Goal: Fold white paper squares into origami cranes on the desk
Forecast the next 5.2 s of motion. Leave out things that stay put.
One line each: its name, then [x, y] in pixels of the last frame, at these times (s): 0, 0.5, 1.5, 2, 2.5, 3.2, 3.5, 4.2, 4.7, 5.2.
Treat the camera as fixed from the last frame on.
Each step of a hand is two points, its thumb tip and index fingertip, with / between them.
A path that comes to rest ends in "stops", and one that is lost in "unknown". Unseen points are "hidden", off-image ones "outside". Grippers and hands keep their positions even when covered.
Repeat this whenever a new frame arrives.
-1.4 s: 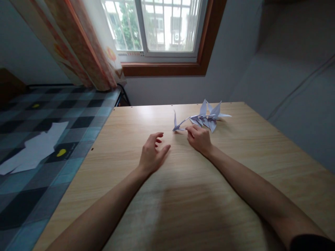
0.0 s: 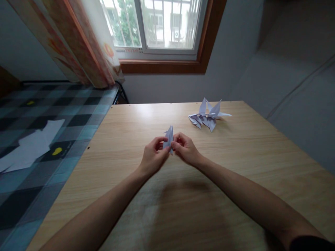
white origami crane paper: [169, 140] [173, 138] [171, 136] [170, 143] [169, 146] [169, 147] [168, 146] [167, 142] stops
left hand: [172, 148]/[168, 142] [172, 148]/[169, 142] [171, 148]/[169, 144] [170, 148]/[165, 144] [168, 148]/[163, 142] [169, 148]/[167, 145] [169, 146]/[169, 144] [162, 138]/[153, 137] [169, 144]/[162, 139] [168, 145]/[161, 139]
right hand: [170, 144]/[176, 144] [170, 145]/[176, 144] [172, 143]/[174, 141] [171, 146]/[175, 137] [173, 145]/[173, 146] [174, 146]/[172, 147] [174, 147]/[170, 140] [169, 145]/[171, 145] [170, 145]/[175, 147] [170, 146]/[175, 148]

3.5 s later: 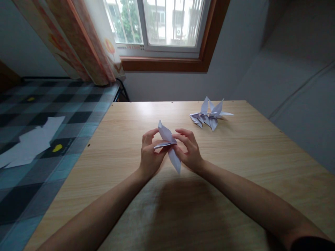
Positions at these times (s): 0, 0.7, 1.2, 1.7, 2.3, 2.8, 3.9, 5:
left hand: [170, 145]/[170, 142] [162, 136]/[154, 135] [169, 143]/[163, 138] [169, 143]/[162, 137] [169, 143]/[161, 135] [169, 143]/[161, 135] [173, 148]/[171, 143] [165, 143]/[168, 139]
right hand: [175, 146]/[171, 139] [170, 144]/[172, 144] [171, 144]/[176, 146] [170, 145]/[176, 147] [170, 145]/[175, 147] [170, 146]/[175, 148] [170, 148]/[177, 151] [171, 145]/[179, 147]

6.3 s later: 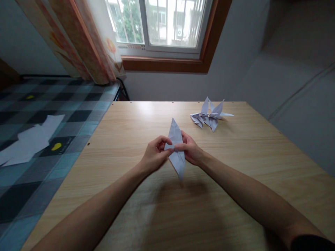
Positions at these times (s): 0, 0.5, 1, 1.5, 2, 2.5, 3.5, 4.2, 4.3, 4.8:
white origami crane paper: [176, 149] [177, 149] [177, 148] [170, 140] [171, 141] [170, 141] [169, 139] [167, 138] [168, 138] [176, 148]
left hand: [175, 151]/[170, 146] [175, 150]/[170, 146] [175, 150]/[169, 146] [168, 144]/[164, 140] [169, 145]/[169, 138] [167, 146]/[171, 135] [168, 144]/[162, 133] [163, 139]/[158, 130] [163, 141]/[156, 126] [169, 145]/[172, 146]
right hand: [174, 149]/[174, 136] [173, 150]/[173, 138] [172, 151]/[171, 140] [172, 145]/[176, 134] [170, 148]/[175, 135] [175, 140]/[177, 132] [175, 142]/[173, 135] [172, 145]/[172, 146] [172, 143]/[175, 147] [184, 145]/[181, 152]

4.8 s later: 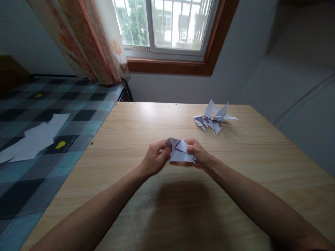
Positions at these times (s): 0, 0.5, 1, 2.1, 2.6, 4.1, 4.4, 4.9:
white origami crane paper: [180, 151] [172, 138] [174, 143] [175, 146] [173, 148] [173, 143] [172, 141] [171, 140]
left hand: [173, 147]/[175, 148] [161, 138]/[155, 125] [166, 148]/[169, 145] [184, 170]/[174, 150] [178, 159]/[169, 151] [172, 152]/[169, 155] [173, 153]/[170, 154] [173, 155]/[172, 158]
right hand: [189, 148]/[184, 155] [193, 135]/[189, 145] [184, 138]/[187, 147] [178, 150]/[173, 138] [176, 149]/[174, 145] [182, 145]/[177, 132] [181, 144]/[177, 139] [184, 142]/[179, 142]

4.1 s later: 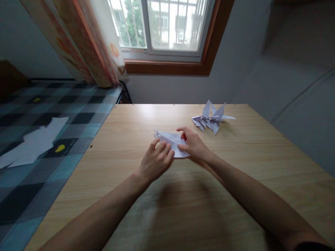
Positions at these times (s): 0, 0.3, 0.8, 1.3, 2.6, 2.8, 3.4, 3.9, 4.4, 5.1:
white origami crane paper: [172, 144] [171, 142] [170, 142] [174, 137] [171, 138] [168, 143] [168, 150] [171, 150] [146, 133] [134, 127]
white origami crane paper: [198, 122] [198, 122] [198, 122] [198, 122] [198, 122] [198, 122] [198, 122] [198, 122] [200, 120] [192, 126]
left hand: [171, 153]/[168, 157] [172, 154]/[169, 155] [172, 156]/[171, 159] [169, 151]/[166, 156] [167, 145]/[158, 148] [165, 149]/[161, 143] [172, 163]/[167, 138] [167, 156]/[161, 138] [146, 131]/[140, 120] [153, 134]/[149, 123]
right hand: [181, 146]/[176, 133] [180, 145]/[176, 140] [182, 143]/[178, 143] [193, 132]/[193, 130] [188, 134]/[193, 138] [189, 137]/[191, 134] [170, 156]/[169, 136] [187, 142]/[188, 134] [197, 131]/[198, 126] [200, 133]/[196, 133]

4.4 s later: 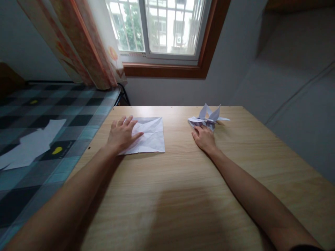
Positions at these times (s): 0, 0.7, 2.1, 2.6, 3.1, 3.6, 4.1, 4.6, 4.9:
white origami crane paper: [143, 135] [132, 128] stops
white origami crane paper: [196, 122] [188, 127] [177, 138] [177, 138] [176, 144] [177, 143] [179, 139] [177, 143] [175, 145]
left hand: [143, 133]/[138, 122] [150, 135]/[147, 125] [181, 152]/[175, 150] [181, 153]/[175, 147] [174, 147]/[171, 136] [175, 147]/[175, 137] [176, 145]/[176, 146] [174, 141]/[170, 138] [178, 147]/[173, 141]
right hand: [194, 132]/[194, 128] [196, 134]/[193, 134] [177, 146]/[182, 147] [180, 147]/[182, 146] [177, 149]/[182, 138] [177, 144]/[180, 144] [181, 141]/[184, 140] [180, 141]/[180, 141] [178, 144]/[178, 143]

